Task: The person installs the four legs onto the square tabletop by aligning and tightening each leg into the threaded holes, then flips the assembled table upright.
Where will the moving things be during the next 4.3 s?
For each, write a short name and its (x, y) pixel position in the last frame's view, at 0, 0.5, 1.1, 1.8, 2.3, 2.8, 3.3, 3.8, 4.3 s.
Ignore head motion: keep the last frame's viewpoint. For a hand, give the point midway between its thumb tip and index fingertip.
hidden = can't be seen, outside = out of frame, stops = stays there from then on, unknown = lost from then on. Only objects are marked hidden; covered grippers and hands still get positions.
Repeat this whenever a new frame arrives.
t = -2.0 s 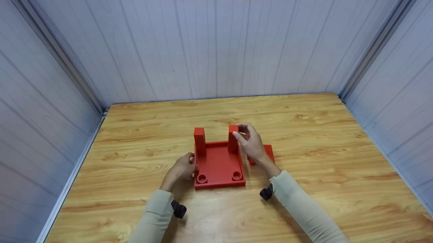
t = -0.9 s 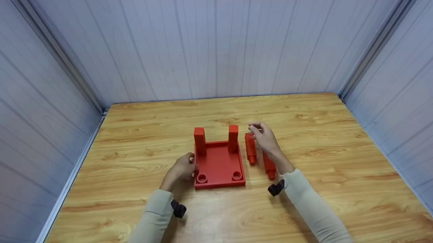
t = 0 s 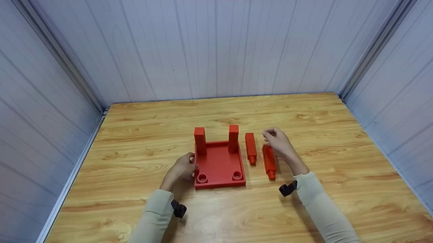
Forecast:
red square table leg with threaded end: (269, 161) (269, 161) (269, 161) (270, 161) (268, 158) (266, 154) (265, 151) (261, 149) (255, 147)
right hand: (262, 130) (265, 135) (264, 142) (264, 149) (265, 143) (263, 139) (261, 135) (258, 133) (252, 130)

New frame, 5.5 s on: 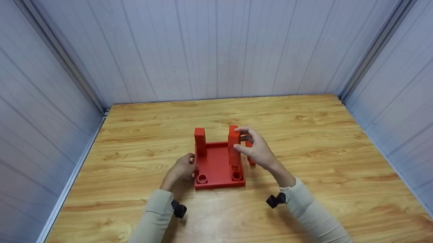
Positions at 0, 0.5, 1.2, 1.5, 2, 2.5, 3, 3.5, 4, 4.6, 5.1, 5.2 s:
red square table leg with threaded end: (234, 150) (225, 153) (214, 160) (211, 163) (205, 167) (202, 168) stops
right hand: (232, 137) (224, 142) (212, 150) (209, 154) (204, 158) (201, 160) (199, 163) (197, 165) stops

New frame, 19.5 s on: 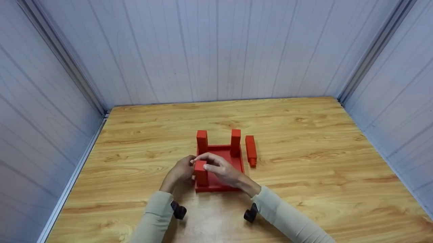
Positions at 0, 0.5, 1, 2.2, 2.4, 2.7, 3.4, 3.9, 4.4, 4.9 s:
right hand: (196, 163) (197, 163) (197, 162) (220, 136) (229, 130) (237, 124) (248, 124) (249, 129) (249, 135) (248, 140)

